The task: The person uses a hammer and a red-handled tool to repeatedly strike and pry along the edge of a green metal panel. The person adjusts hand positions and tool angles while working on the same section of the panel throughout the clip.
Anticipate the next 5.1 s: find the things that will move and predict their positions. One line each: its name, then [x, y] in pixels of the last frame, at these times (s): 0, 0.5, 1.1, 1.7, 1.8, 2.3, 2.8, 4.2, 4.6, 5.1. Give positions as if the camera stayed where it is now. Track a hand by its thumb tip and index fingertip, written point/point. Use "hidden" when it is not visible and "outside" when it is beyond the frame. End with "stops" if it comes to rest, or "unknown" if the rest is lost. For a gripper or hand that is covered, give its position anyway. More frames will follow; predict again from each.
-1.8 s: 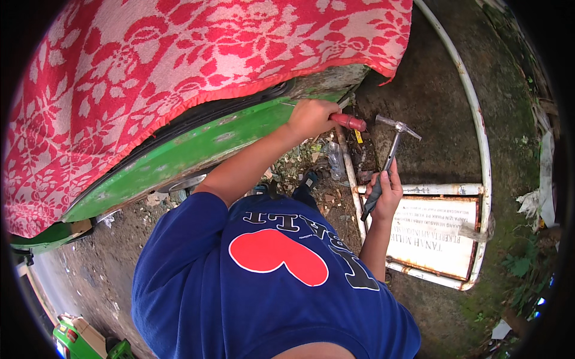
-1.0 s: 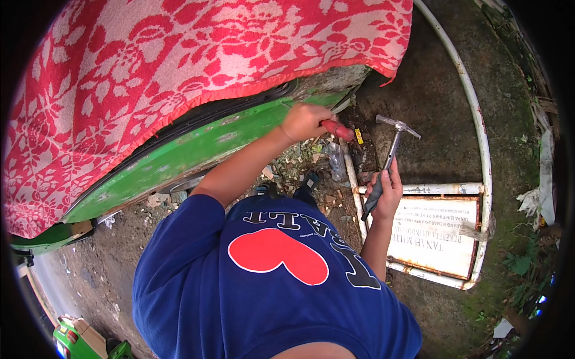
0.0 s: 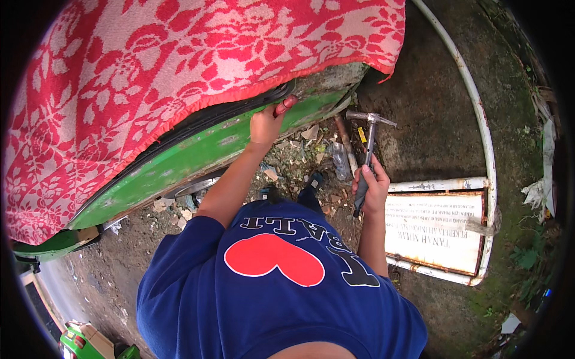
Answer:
steel hammer with grey grip: [368, 157] [366, 161] [369, 168] [372, 174] [371, 173] [372, 174] [369, 167] [375, 132] [352, 141] [319, 167]
red-handled screwdriver: [281, 108] [281, 105] [284, 104] [280, 116] [281, 119] [284, 127] [278, 111] [287, 139] [285, 176] [242, 203]
left hand: [284, 111]/[278, 109] [285, 108]/[277, 109] [286, 108]/[281, 101] [283, 118]/[287, 106] [284, 121]/[289, 108] [283, 128]/[288, 115] [279, 111]/[278, 101] [296, 133]/[286, 137] [286, 174]/[287, 165] [244, 205]/[248, 193]

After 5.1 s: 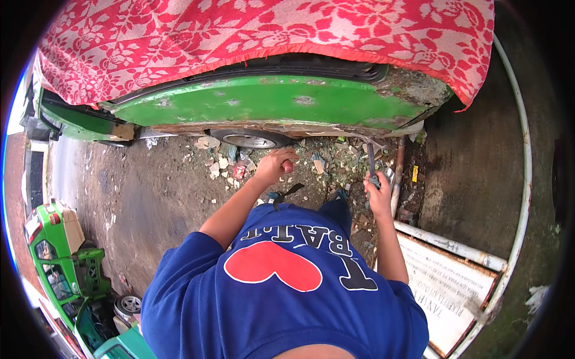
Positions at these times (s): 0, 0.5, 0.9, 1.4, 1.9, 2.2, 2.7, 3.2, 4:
steel hammer with grey grip: [372, 166] [326, 193] [312, 174] [306, 177] [283, 173] [282, 178] [297, 193] [302, 196] [307, 206]
red-handled screwdriver: [287, 164] [267, 163] [273, 153] [269, 153] [273, 154] [273, 153] [276, 157] [284, 160] [284, 163]
left hand: [287, 167]/[297, 158] [268, 167]/[274, 158] [276, 157]/[277, 150] [278, 154]/[273, 152] [282, 152]/[278, 151] [283, 150]/[279, 149] [287, 156]/[284, 152] [289, 165]/[284, 157] [287, 167]/[284, 161]
right hand: [365, 182]/[367, 176] [316, 204]/[319, 202] [304, 184]/[307, 183] [298, 186]/[300, 186] [288, 186]/[292, 183] [289, 189]/[294, 186] [294, 198]/[297, 197] [299, 204]/[302, 201] [303, 213]/[305, 212]

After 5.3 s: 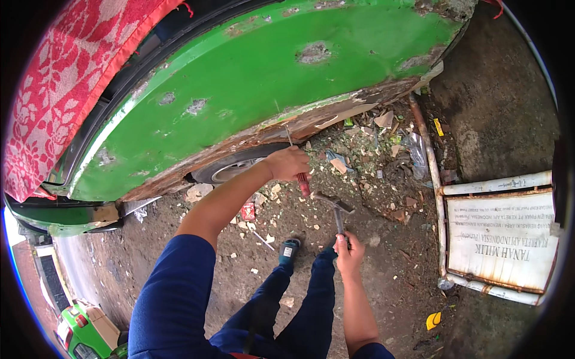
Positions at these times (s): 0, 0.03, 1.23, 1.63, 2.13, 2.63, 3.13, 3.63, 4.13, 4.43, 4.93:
steel hammer with grey grip: [340, 222] [340, 221] [325, 206] [342, 210] [345, 201] [342, 187] [360, 182] [359, 171] [358, 168] [370, 171] [342, 169]
red-handled screwdriver: [301, 176] [301, 175] [305, 163] [310, 149] [309, 146] [315, 147] [319, 138] [319, 131] [321, 134] [320, 130] [318, 128]
left hand: [307, 179]/[299, 171] [308, 178]/[299, 170] [312, 158]/[303, 158] [311, 152]/[311, 148] [313, 149]/[311, 144] [316, 148]/[318, 143] [318, 138]/[321, 134] [322, 135]/[323, 131] [322, 136]/[324, 133] [322, 133]/[321, 131] [319, 132]/[321, 128]
right hand: [339, 235]/[338, 234] [339, 235]/[338, 234] [322, 218]/[322, 218] [332, 221]/[328, 217] [337, 212]/[332, 210] [337, 202]/[333, 202] [351, 197]/[346, 200] [352, 188]/[346, 192] [351, 186]/[347, 191] [361, 186]/[355, 190] [343, 187]/[341, 193]

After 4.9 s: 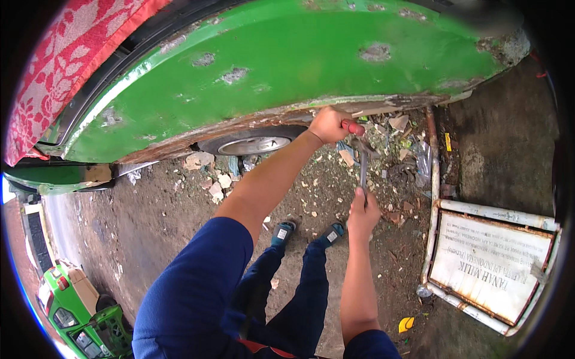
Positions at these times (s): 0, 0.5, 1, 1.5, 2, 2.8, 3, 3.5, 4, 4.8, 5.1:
steel hammer with grey grip: [364, 171] [375, 178] [383, 209] [383, 214] [384, 206] [388, 181] [379, 172] [385, 185] [378, 201] [379, 196] [387, 204]
red-handled screwdriver: [347, 125] [347, 133] [348, 148] [345, 145] [347, 137] [353, 126] [351, 119] [333, 132] [292, 107] [301, 102] [293, 109]
left hand: [347, 129]/[350, 126] [350, 141]/[351, 135] [351, 149]/[349, 145] [350, 147]/[347, 143] [353, 138]/[348, 136] [359, 132]/[356, 126] [359, 124]/[353, 122] [344, 126]/[337, 128] [312, 104]/[309, 112] [323, 101]/[320, 108] [314, 102]/[307, 113]
right hand: [361, 189]/[358, 193] [363, 195]/[358, 198] [374, 223]/[365, 227] [375, 226]/[365, 231] [371, 217]/[366, 215] [378, 196]/[372, 195] [378, 190]/[371, 192] [376, 198]/[365, 202] [370, 214]/[359, 220] [370, 210]/[361, 215] [377, 219]/[369, 221]

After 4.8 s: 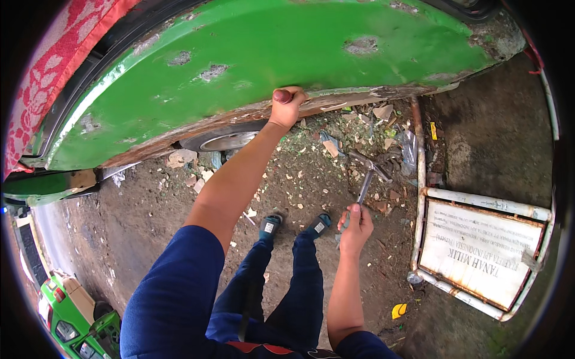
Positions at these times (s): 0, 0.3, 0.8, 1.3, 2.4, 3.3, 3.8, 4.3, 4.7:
steel hammer with grey grip: [365, 189] [373, 198] [372, 202] [369, 203] [366, 203] [336, 158] [344, 145] [323, 138] [329, 139]
red-handled screwdriver: [283, 96] [274, 104] [273, 96] [272, 96] [278, 99] [285, 99] [286, 94] [294, 96] [292, 95]
left hand: [305, 95]/[302, 102] [296, 97]/[289, 108] [293, 97]/[287, 102] [292, 97]/[289, 102] [297, 101]/[291, 103] [303, 97]/[299, 103] [303, 97]/[301, 101] stops
right hand: [356, 204]/[347, 209] [364, 212]/[356, 214] [364, 216]/[355, 220] [361, 219]/[352, 222] [359, 217]/[350, 220] [335, 181]/[335, 179] [338, 172]/[334, 164] [327, 163]/[329, 162] [332, 163]/[335, 161]

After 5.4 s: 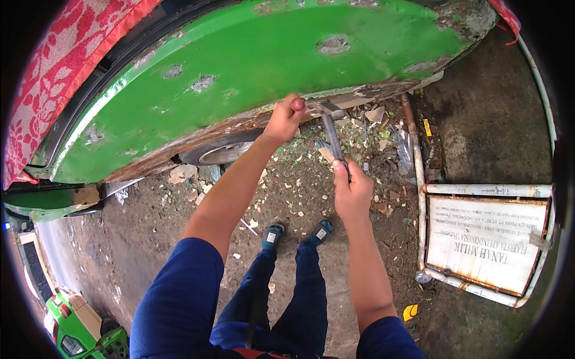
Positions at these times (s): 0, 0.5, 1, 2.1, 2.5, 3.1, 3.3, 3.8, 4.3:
steel hammer with grey grip: [334, 141] [350, 158] [354, 182] [357, 172] [377, 164] [383, 161] [342, 148] [358, 179] [363, 185]
red-handled screwdriver: [296, 105] [276, 130] [288, 146] [311, 123] [317, 113] [315, 109] [288, 116] [297, 147] [310, 136]
left hand: [303, 108]/[299, 108] [284, 129]/[279, 129] [300, 140]/[292, 136] [314, 124]/[311, 120] [313, 114]/[313, 110] [313, 111]/[312, 107] [292, 120]/[289, 115] [307, 144]/[299, 140] [317, 133]/[310, 128]
right hand: [335, 165]/[335, 165] [346, 182]/[339, 179] [349, 202]/[343, 204] [353, 192]/[346, 192] [357, 178]/[350, 176] [369, 176]/[358, 177] [343, 167]/[340, 174] [352, 198]/[345, 200] [357, 203]/[349, 205]

